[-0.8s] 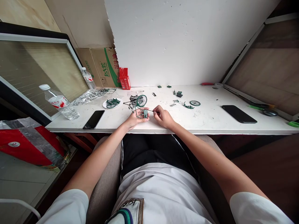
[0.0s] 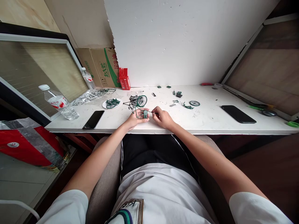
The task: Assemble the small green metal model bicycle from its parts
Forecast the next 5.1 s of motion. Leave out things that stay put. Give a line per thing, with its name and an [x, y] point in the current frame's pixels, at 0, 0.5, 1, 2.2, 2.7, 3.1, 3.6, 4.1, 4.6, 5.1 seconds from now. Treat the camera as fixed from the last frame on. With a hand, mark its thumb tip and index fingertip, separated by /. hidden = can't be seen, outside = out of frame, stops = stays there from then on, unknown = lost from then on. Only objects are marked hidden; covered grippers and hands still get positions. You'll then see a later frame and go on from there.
green model bicycle frame with one wheel: [142, 108] [141, 107] [141, 108] [140, 109] [141, 108] [140, 109] [143, 109] [146, 110] stops
left hand: [149, 121]/[149, 110] [149, 119]/[148, 110] [146, 114]/[146, 108] [146, 115]/[146, 109] [147, 115]/[147, 109] [145, 111]/[145, 107] [146, 111]/[146, 110] [151, 116]/[151, 112] [149, 115]/[151, 111] [149, 114]/[151, 112]

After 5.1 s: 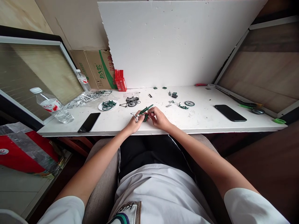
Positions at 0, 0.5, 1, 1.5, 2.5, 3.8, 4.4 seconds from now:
green model bicycle frame with one wheel: [143, 113] [143, 112] [144, 112] [144, 112] [145, 111] [152, 106] [151, 107]
small thin screwdriver: [151, 113] [150, 114] [151, 114] [151, 114] [150, 114] [161, 106] [161, 106]
right hand: [151, 116]/[150, 116] [150, 115]/[149, 117] [151, 115]/[150, 117] [151, 115]/[149, 117] [150, 116]/[150, 117] [152, 110]/[161, 110] [151, 111]/[160, 110]

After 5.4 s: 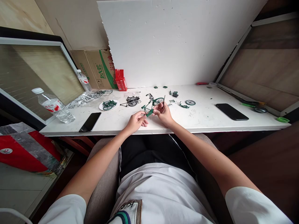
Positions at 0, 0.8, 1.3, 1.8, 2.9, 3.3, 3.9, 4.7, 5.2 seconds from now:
green model bicycle frame with one wheel: [151, 106] [150, 106] [150, 107] [149, 107] [148, 111] [149, 113] [148, 110] stops
small thin screwdriver: [164, 101] [163, 101] [161, 102] [161, 103] [158, 105] stops
right hand: [152, 110]/[161, 107] [152, 109]/[161, 108] [152, 110]/[160, 109] [151, 110]/[160, 109] [151, 114]/[159, 111] [151, 116]/[158, 112] [150, 111]/[156, 112] [147, 115]/[156, 111] [147, 115]/[156, 111]

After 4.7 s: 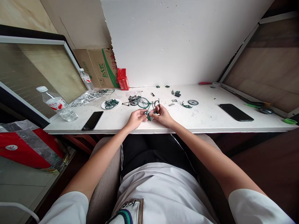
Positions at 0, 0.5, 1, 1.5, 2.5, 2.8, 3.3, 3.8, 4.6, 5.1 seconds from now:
green model bicycle frame with one wheel: [149, 108] [150, 108] [149, 108] [148, 108] [148, 108] [145, 107] [143, 106] [144, 108] [143, 108] [142, 109]
right hand: [150, 114]/[158, 111] [150, 115]/[159, 111] [150, 115]/[158, 112] [149, 116]/[157, 112] [151, 111]/[157, 111] [153, 108]/[158, 110] [151, 113]/[159, 110] [151, 113]/[159, 110] [152, 112]/[159, 110] [156, 109]/[160, 109]

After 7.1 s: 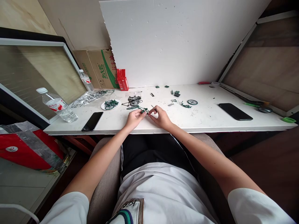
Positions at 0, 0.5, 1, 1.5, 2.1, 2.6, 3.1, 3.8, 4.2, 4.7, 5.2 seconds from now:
green model bicycle frame with one wheel: [141, 110] [141, 109] [141, 108] [142, 108] [144, 108] [144, 108] [141, 108] [143, 108] [148, 108] stops
small thin screwdriver: [154, 109] [153, 109] [151, 115] [151, 115] [150, 115] [152, 116] [155, 114] [155, 114] [155, 112] [163, 107] [162, 106]
right hand: [149, 115]/[154, 114] [148, 117]/[155, 115] [148, 118]/[150, 118] [149, 118]/[150, 117] [149, 119]/[149, 118] [151, 120]/[148, 118] [150, 113]/[154, 114] [149, 117]/[153, 114] [148, 116]/[154, 114] [151, 111]/[160, 109] [149, 113]/[152, 111]

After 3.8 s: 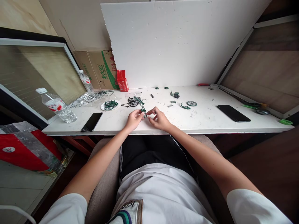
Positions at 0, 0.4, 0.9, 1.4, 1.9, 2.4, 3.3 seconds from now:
green model bicycle frame with one wheel: [143, 109] [147, 108] [149, 108] [149, 109] [148, 110] [148, 108] [145, 106]
small thin screwdriver: [155, 114] [155, 113] [162, 108] [161, 107] [166, 105] [188, 96] [192, 102]
left hand: [145, 112]/[144, 112] [146, 119]/[147, 115] [147, 118]/[141, 115] [148, 118]/[143, 111] [149, 118]/[144, 115] [148, 116]/[143, 114] [146, 114]/[142, 113]
right hand: [149, 118]/[152, 115] [147, 117]/[153, 114] [150, 112]/[159, 110] [149, 114]/[151, 112] [154, 109]/[158, 108] [184, 92]/[181, 98] [188, 107]/[191, 107]

